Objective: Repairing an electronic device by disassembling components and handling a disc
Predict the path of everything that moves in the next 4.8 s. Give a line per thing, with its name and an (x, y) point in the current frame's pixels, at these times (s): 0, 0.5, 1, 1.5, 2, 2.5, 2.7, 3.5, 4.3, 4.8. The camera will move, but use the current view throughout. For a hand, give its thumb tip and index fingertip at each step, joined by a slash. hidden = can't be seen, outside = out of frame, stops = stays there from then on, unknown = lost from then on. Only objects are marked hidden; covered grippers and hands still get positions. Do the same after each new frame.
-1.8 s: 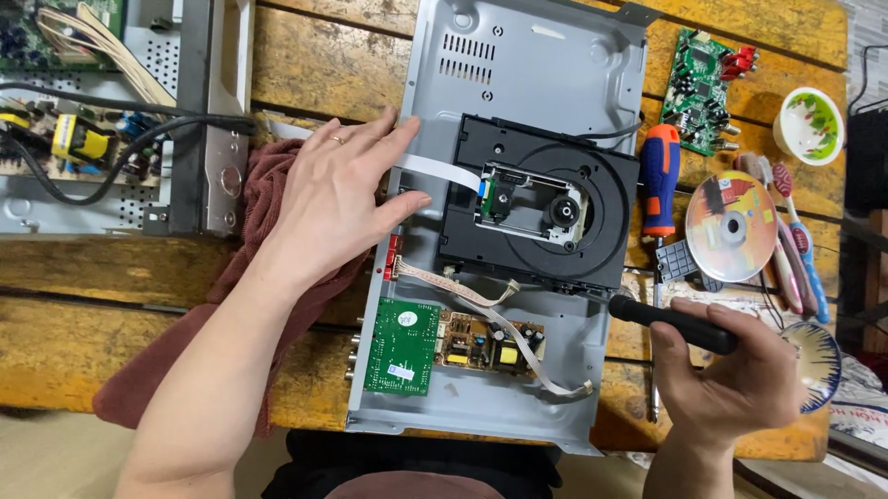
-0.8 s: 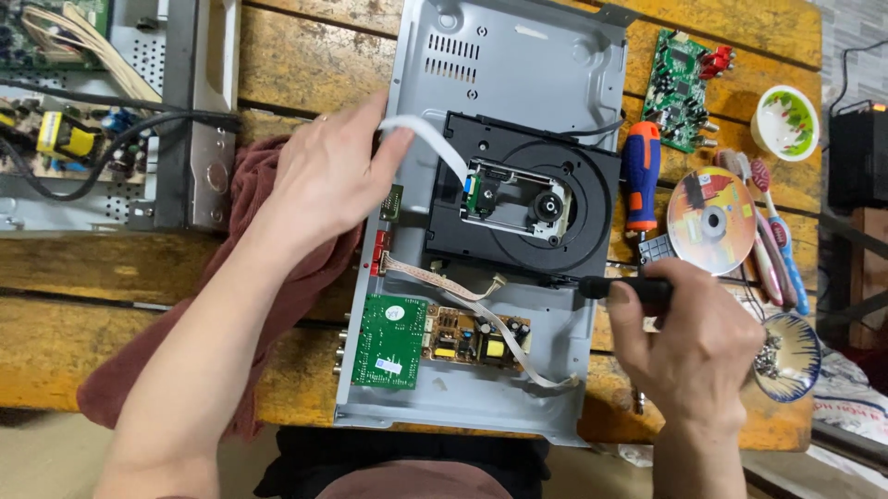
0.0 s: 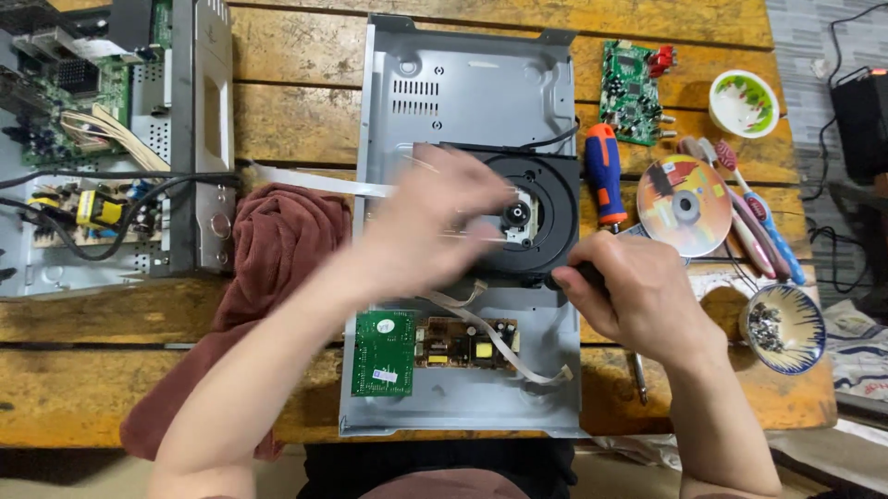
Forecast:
left hand: (494, 232)/(510, 203) (574, 293)/(586, 279) (570, 288)/(589, 276) (569, 280)/(596, 262) (577, 288)/(589, 273) (578, 295)/(585, 270) (577, 300)/(577, 269) (571, 293)/(598, 270) (560, 300)/(587, 283) (573, 296)/(592, 270)
right hand: (567, 271)/(571, 262) (561, 275)/(611, 253) (585, 294)/(591, 272) (569, 287)/(591, 264) (575, 280)/(588, 270) (581, 293)/(588, 276) (578, 292)/(587, 281) (582, 291)/(588, 268) (585, 297)/(574, 267) (599, 288)/(592, 246)

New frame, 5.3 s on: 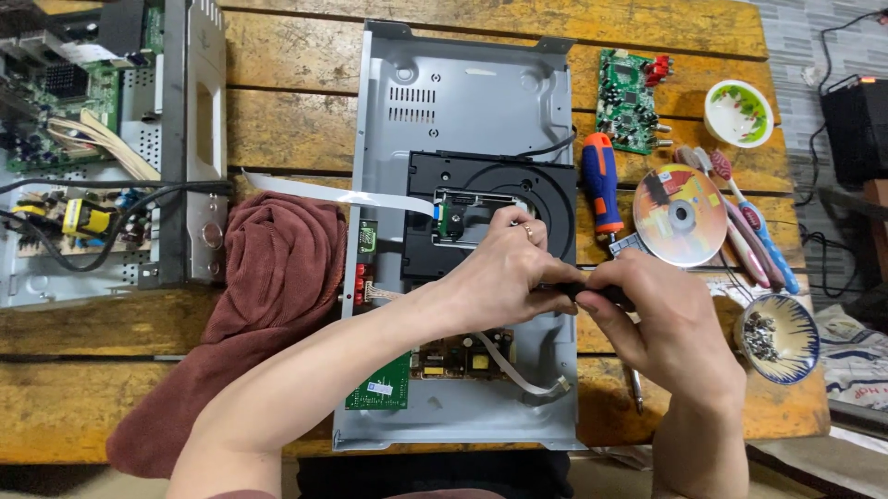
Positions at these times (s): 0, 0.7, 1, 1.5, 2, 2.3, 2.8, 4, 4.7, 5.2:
left hand: (574, 306)/(590, 280) (580, 313)/(591, 283) (581, 326)/(576, 294) (580, 318)/(606, 281) (577, 309)/(598, 290) (590, 314)/(562, 288) (565, 311)/(587, 289) (574, 307)/(600, 285) (576, 321)/(586, 284) (576, 311)/(587, 291)
right hand: (585, 297)/(596, 287) (586, 298)/(593, 291) (591, 309)/(583, 320) (592, 313)/(597, 288) (600, 311)/(594, 263) (590, 316)/(581, 313) (581, 317)/(612, 272) (611, 303)/(600, 304) (602, 302)/(597, 267) (596, 302)/(592, 273)

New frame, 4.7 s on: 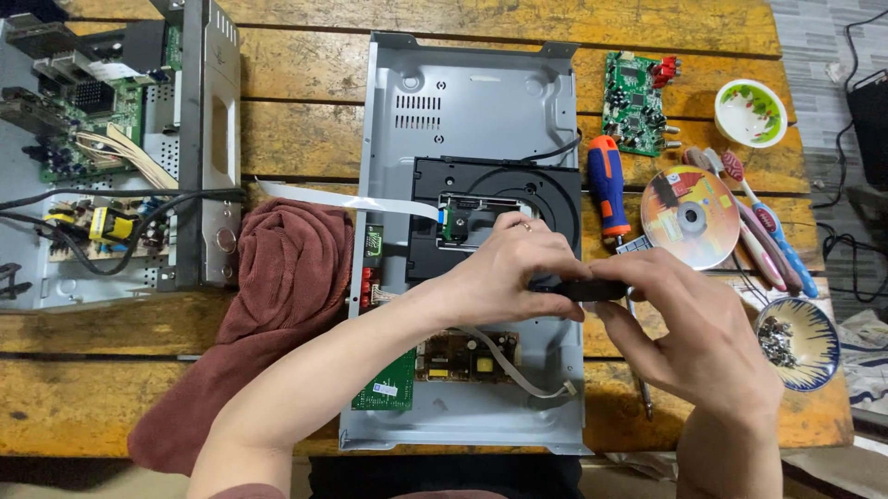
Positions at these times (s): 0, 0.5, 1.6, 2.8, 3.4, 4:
black-handled screwdriver: (572, 288) (572, 291) (578, 290) (573, 308) (633, 301) (668, 304)
left hand: (578, 322)/(587, 285) (578, 312)/(588, 292) (579, 309)/(591, 286) (572, 333)/(578, 304) (538, 312)/(543, 304) (540, 293)/(550, 289)
right hand: (600, 302)/(594, 267) (595, 302)/(589, 273) (585, 299)/(597, 273) (575, 331)/(572, 293) (645, 291)/(648, 288) (673, 290)/(682, 293)

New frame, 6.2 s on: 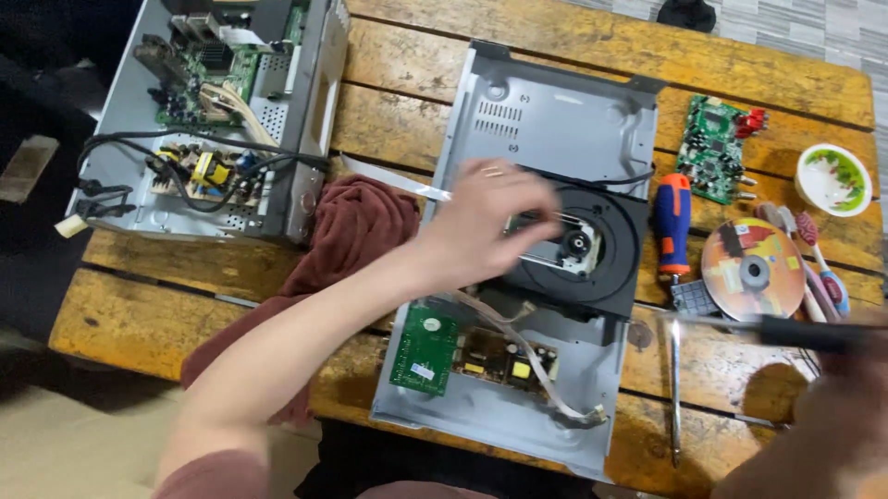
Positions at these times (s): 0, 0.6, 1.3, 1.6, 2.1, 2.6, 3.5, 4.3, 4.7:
black-handled screwdriver: (781, 331) (519, 326) (650, 321) (670, 312) (803, 325) (714, 400) (677, 449) (624, 388) (614, 386)
open gray DVD player chassis with black disc drive: (533, 256) (533, 256) (533, 256) (533, 256) (533, 256) (535, 245) (544, 230) (554, 202) (554, 202)
left hand: (563, 243)/(557, 232) (462, 305)/(442, 301) (459, 308)/(448, 303) (460, 303)/(450, 294) (426, 253)/(424, 239) (416, 309)/(391, 303) (435, 285)/(416, 293) (545, 413)/(530, 353) (530, 421)/(535, 351)
right hand: (815, 335)/(793, 319) (528, 343)/(534, 325) (685, 327)/(710, 311) (705, 311)/(729, 301) (754, 315)/(744, 326) (680, 386)/(681, 371) (725, 458)/(720, 446) (642, 383)/(650, 385) (619, 379)/(637, 386)

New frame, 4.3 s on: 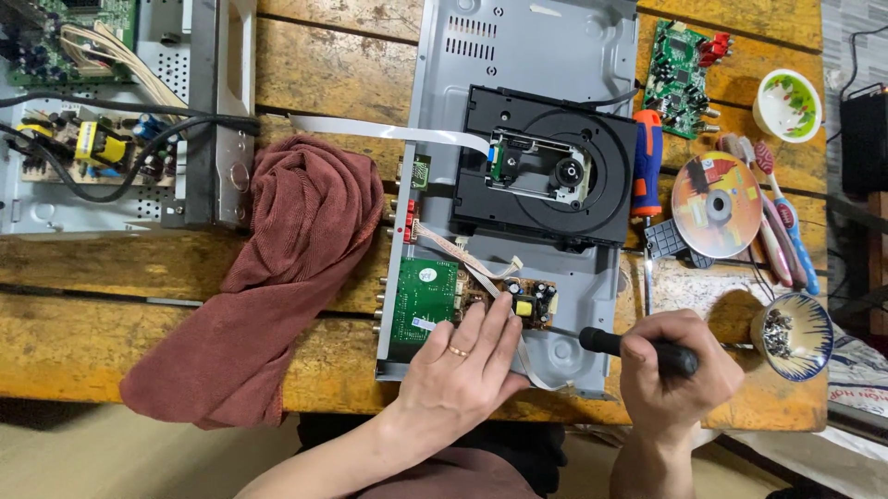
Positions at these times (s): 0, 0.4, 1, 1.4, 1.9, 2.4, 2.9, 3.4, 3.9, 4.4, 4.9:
black-handled screwdriver: (615, 345) (604, 344) (605, 291) (612, 293) (616, 290) (616, 293) (607, 284) stops
left hand: (534, 376)/(514, 319) (516, 383)/(518, 316) (522, 356)/(521, 284) (561, 339)/(560, 264) (599, 307)/(613, 280) (593, 308)/(594, 282) (594, 304)/(612, 278) (594, 298)/(611, 274) (596, 303)/(604, 290) (594, 298)/(573, 305) (591, 303)/(595, 297)
right hand: (636, 341)/(638, 338) (612, 339)/(626, 341) (580, 294)/(604, 270) (598, 306)/(606, 281) (607, 315)/(628, 259) (613, 312)/(625, 271) (620, 295)/(642, 259) (619, 299)/(633, 256) (622, 297)/(629, 258) (633, 298)/(616, 273) (622, 301)/(633, 275)

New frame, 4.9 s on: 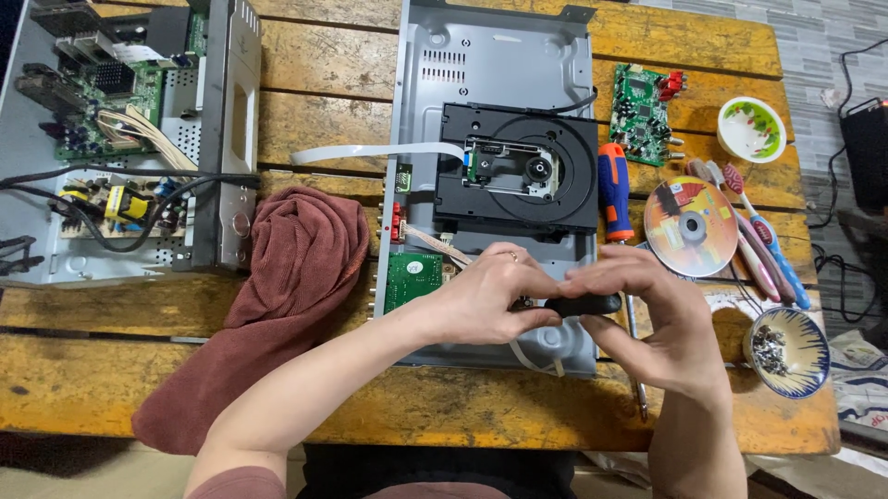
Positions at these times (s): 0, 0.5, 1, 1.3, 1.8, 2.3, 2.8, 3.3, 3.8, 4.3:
black-handled screwdriver: (570, 305) (575, 294) (572, 299) (569, 297) (568, 294) (564, 296) (572, 307) (577, 309) (578, 300) (610, 306)
left hand: (560, 318)/(564, 314) (556, 316)/(578, 289) (562, 314)/(580, 288) (563, 316)/(579, 287) (562, 312)/(571, 291) (564, 316)/(578, 288) (562, 323)/(575, 301) (566, 327)/(583, 299) (567, 325)/(577, 301) (561, 310)/(571, 302)
right hand: (582, 314)/(584, 288) (578, 305)/(603, 266) (581, 310)/(602, 277) (596, 303)/(604, 282) (585, 299)/(595, 279) (575, 308)/(586, 287) (570, 320)/(575, 293) (574, 311)/(584, 289) (571, 308)/(581, 274) (626, 293)/(645, 284)

